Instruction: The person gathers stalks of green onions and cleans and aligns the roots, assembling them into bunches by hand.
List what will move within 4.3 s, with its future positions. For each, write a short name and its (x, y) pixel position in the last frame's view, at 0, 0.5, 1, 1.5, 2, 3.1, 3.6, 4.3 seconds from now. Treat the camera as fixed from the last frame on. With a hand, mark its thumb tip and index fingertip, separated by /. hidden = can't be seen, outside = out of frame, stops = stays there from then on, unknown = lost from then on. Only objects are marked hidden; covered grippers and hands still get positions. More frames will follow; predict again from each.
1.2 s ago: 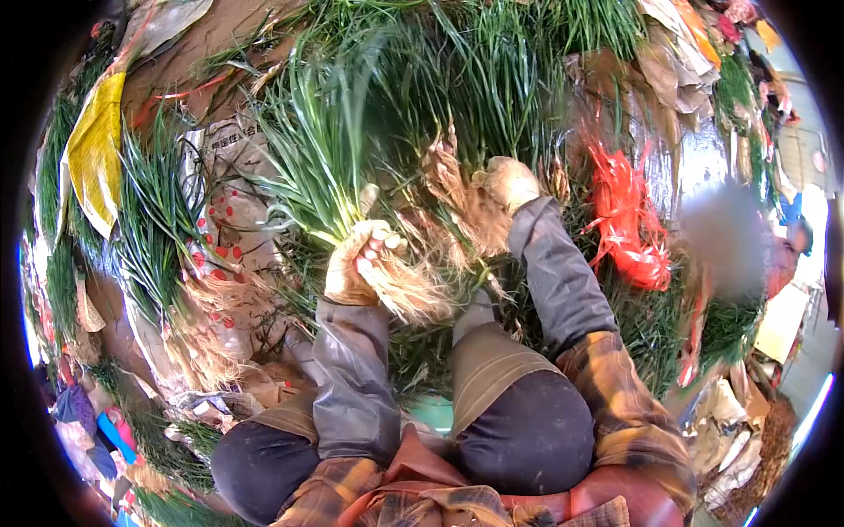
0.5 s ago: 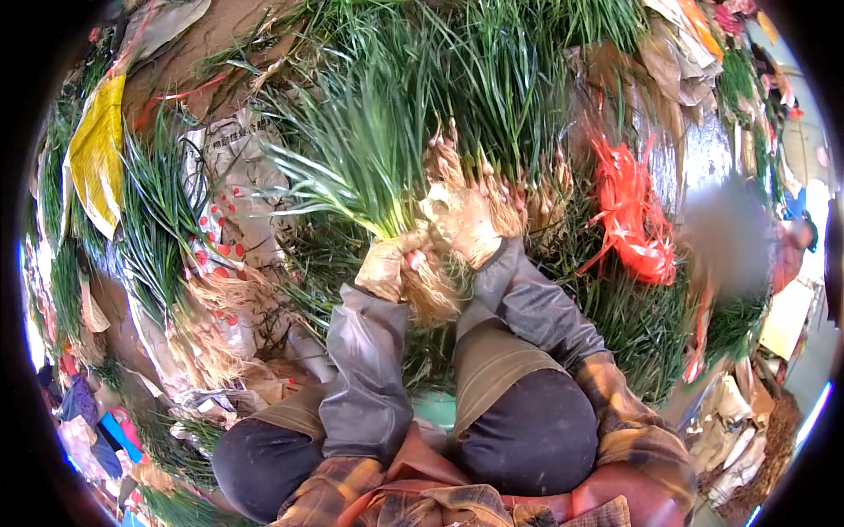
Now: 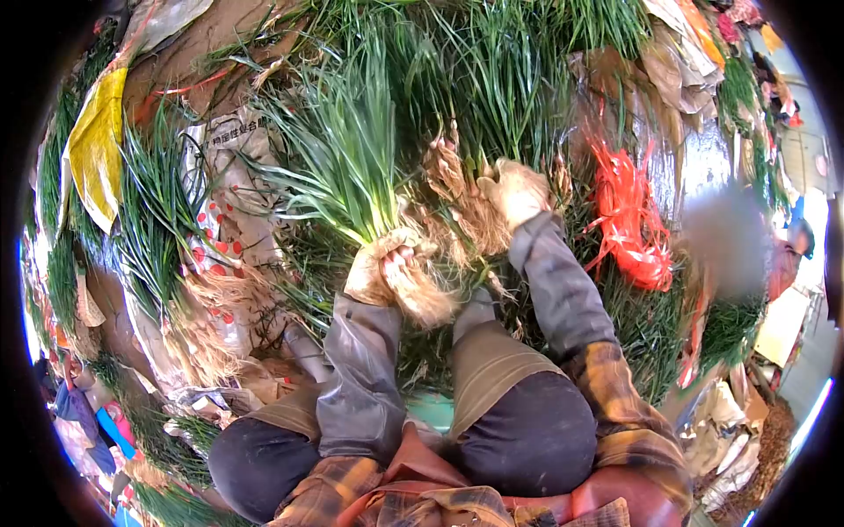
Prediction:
bunch of green onions: (374, 211) (377, 211) (377, 210) (388, 208) (392, 210) (380, 213) (397, 214) (398, 210)
left hand: (393, 235)/(409, 219) (407, 229)/(418, 223) (391, 238)/(410, 235) (409, 239)/(428, 233) (416, 239)/(427, 223) (406, 244)/(415, 229) (426, 247)/(437, 224) (421, 248)/(429, 238)
right hand: (483, 184)/(496, 178) (460, 197)/(451, 188) (441, 173)/(417, 179) (448, 222)/(451, 213) (467, 216)/(469, 220) (471, 173)/(471, 181) (483, 176)/(486, 180) (434, 190)/(432, 187)

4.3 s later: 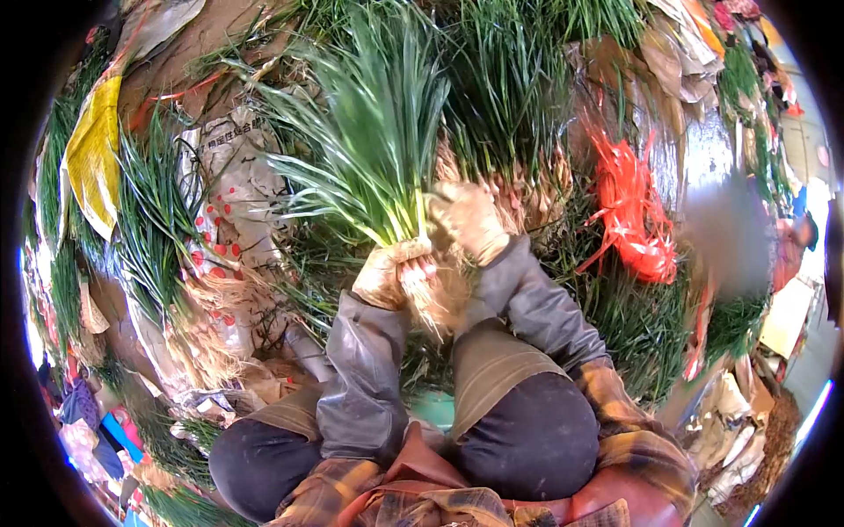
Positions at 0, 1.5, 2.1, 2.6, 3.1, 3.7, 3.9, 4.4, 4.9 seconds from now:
bunch of green onions: (393, 208) (400, 204) (366, 200) (406, 205) (405, 208) (391, 207) (397, 209) (397, 208) (409, 211)
left hand: (417, 246)/(425, 235) (434, 254)/(437, 234) (387, 236)/(404, 219) (427, 238)/(440, 247) (422, 249)/(436, 249) (409, 240)/(428, 233) (406, 239)/(423, 250) (409, 241)/(431, 244) (432, 242)/(443, 252)
right hand: (429, 186)/(427, 184) (438, 209)/(445, 209) (508, 195)/(518, 193) (455, 219)/(454, 210) (458, 186)/(461, 192) (463, 184)/(465, 191) (480, 185)/(480, 186) (445, 244)/(449, 240) (440, 215)/(436, 209)

